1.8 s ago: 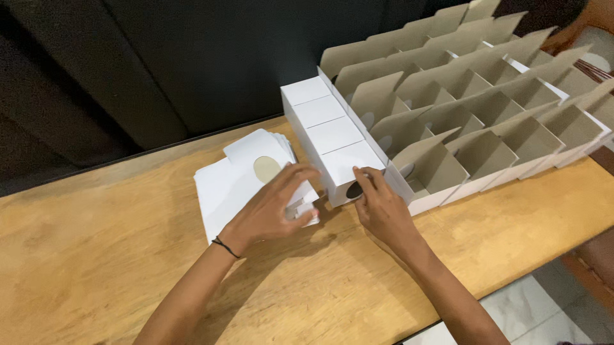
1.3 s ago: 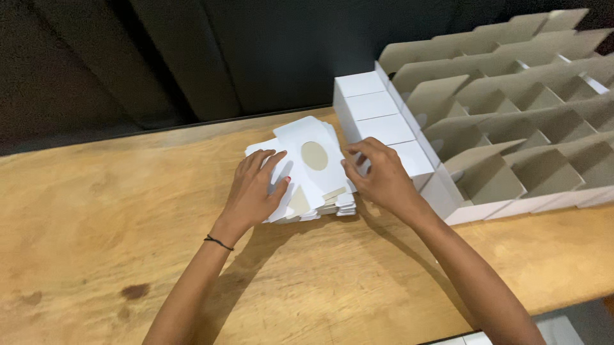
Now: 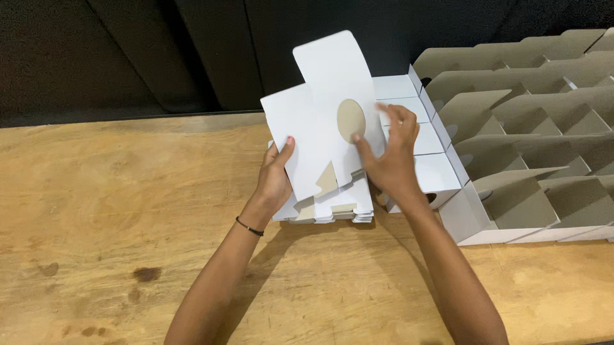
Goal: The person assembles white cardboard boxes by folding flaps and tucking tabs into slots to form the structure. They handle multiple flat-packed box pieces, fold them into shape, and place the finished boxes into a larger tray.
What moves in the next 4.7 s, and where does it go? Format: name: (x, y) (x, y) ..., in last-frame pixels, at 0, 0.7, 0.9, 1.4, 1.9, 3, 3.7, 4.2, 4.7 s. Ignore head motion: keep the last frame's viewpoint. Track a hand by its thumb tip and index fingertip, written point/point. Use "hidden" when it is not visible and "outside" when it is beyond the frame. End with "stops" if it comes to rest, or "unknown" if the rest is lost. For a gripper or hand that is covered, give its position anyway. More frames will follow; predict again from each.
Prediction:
white cardboard box with oval window: (324, 129) (328, 128) (335, 143) (349, 162) (354, 159) (353, 146) (345, 145) (356, 140) (359, 151)
left hand: (291, 137)/(299, 131) (330, 177)/(327, 147) (336, 212)/(339, 136) (334, 193)/(335, 111) (319, 150)/(328, 134) (283, 129)/(295, 149) (273, 124)/(292, 144) (286, 132)/(279, 123) (354, 190)/(315, 125)
right hand: (358, 137)/(377, 105) (325, 162)/(344, 126) (324, 190)/(346, 143) (339, 212)/(335, 164) (374, 185)/(366, 158) (408, 123)/(394, 140) (419, 121)/(392, 140) (443, 169)/(419, 91) (405, 226)/(376, 164)

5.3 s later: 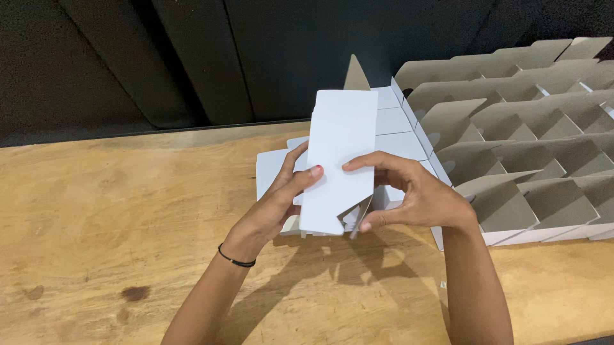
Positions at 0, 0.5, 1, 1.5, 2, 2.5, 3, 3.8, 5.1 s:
white cardboard box with oval window: (341, 161) (348, 139) (339, 126) (327, 139) (306, 149) (348, 155) (338, 182) (335, 179) (334, 219)
left hand: (320, 174)/(310, 143) (340, 209)/(293, 127) (318, 170)/(282, 117) (301, 170)/(262, 119) (287, 158)/(243, 126) (312, 174)/(278, 128) (317, 183)/(322, 186) (331, 189)/(337, 190) (320, 178)/(315, 180)
right hand: (362, 230)/(344, 164) (372, 169)/(382, 114) (394, 138)/(395, 96) (363, 150)/(342, 168) (333, 191)/(350, 170) (355, 171)/(353, 159) (346, 188)/(339, 176) (344, 184)/(342, 187) (338, 192)/(333, 180)

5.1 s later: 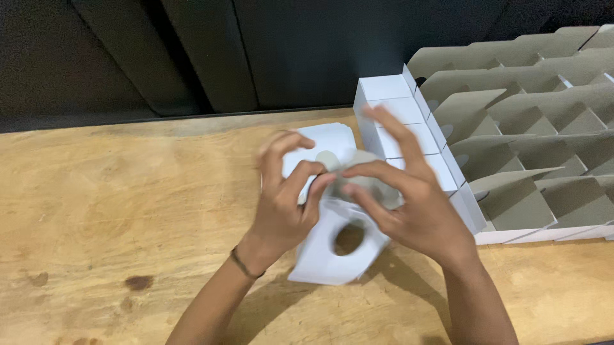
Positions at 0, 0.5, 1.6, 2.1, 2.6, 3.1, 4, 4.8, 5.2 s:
white cardboard box with oval window: (341, 216) (417, 274) (376, 188) (379, 182) (350, 194) (344, 170) (341, 168) (343, 160) (339, 159)
left hand: (327, 173)/(321, 174) (410, 299)/(385, 202) (331, 196)/(342, 149) (344, 212)/(349, 150) (357, 212)/(342, 139) (334, 185)/(329, 171) (326, 185)/(328, 187) (316, 186)/(309, 193) (311, 184)/(311, 193)
right hand: (346, 188)/(341, 175) (380, 206)/(369, 175) (462, 147)/(468, 120) (401, 174)/(390, 156) (359, 194)/(348, 175) (361, 177)/(356, 162) (371, 174)/(368, 177) (378, 172)/(374, 166) (375, 173)/(379, 177)

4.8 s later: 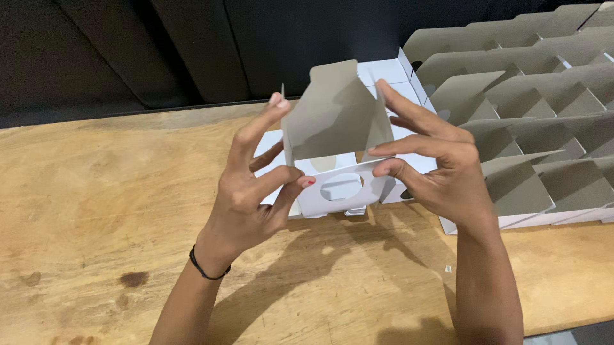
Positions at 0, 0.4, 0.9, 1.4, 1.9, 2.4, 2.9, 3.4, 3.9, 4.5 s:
white cardboard box with oval window: (336, 149) (332, 148) (323, 153) (330, 163) (334, 139) (336, 150) (355, 171) (368, 176) (347, 167) (349, 170)
left hand: (308, 177)/(301, 185) (303, 175)/(303, 184) (326, 183)/(318, 190) (331, 181)/(334, 184) (343, 197)/(272, 107) (334, 193)/(305, 172) (348, 220)/(318, 168) (357, 231)/(349, 188) (339, 209)/(306, 155) (346, 204)/(318, 165)
right hand: (373, 161)/(368, 154) (370, 162)/(373, 166) (350, 175)/(339, 173) (345, 173)/(337, 172) (349, 183)/(363, 151) (414, 143)/(413, 151) (390, 162)/(373, 101) (388, 170)/(374, 133) (401, 156)/(376, 105) (402, 146)/(386, 83)

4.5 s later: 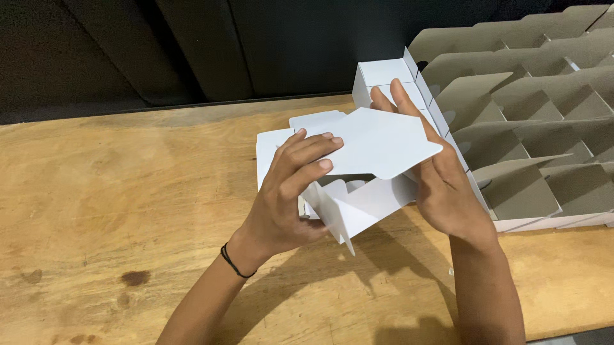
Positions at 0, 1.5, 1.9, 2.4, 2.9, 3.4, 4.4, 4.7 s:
white cardboard box with oval window: (357, 172) (357, 168) (351, 162) (332, 154) (328, 152) (338, 154) (353, 170) (364, 173)
left hand: (352, 206)/(326, 167) (345, 206)/(320, 165) (344, 206)/(308, 163) (336, 214)/(276, 149) (327, 199)/(278, 153) (330, 206)/(288, 159) (343, 241)/(287, 138) (348, 246)/(302, 131)
right hand: (413, 149)/(395, 83) (410, 142)/(393, 92) (402, 140)/(393, 89) (398, 150)/(391, 97) (394, 146)/(373, 125) (402, 140)/(422, 184) (411, 267)/(412, 93) (393, 228)/(416, 112)

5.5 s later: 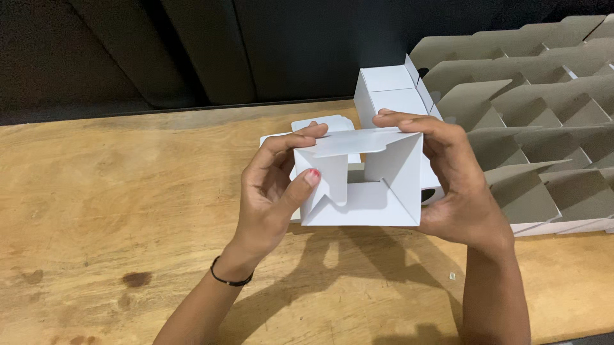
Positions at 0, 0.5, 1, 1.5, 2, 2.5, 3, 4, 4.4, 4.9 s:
white cardboard box with oval window: (360, 177) (341, 168) (326, 168) (322, 175) (334, 166) (343, 159) (354, 158) (366, 144) (368, 143) (347, 158)
left hand: (315, 172)/(312, 146) (296, 158)/(279, 118) (287, 149)/(287, 128) (280, 156)/(279, 131) (278, 154)/(294, 178) (282, 155)/(270, 200) (291, 164)/(296, 138) (306, 162)/(302, 137) (302, 166)/(303, 146) (292, 153)/(297, 137)
right hand: (379, 216)/(407, 130) (354, 206)/(382, 141) (346, 195)/(352, 154) (340, 207)/(350, 167) (351, 194)/(374, 152) (352, 191)/(391, 140) (363, 187)/(411, 133) (368, 182)/(433, 124) (372, 178)/(431, 121) (360, 189)/(394, 131)

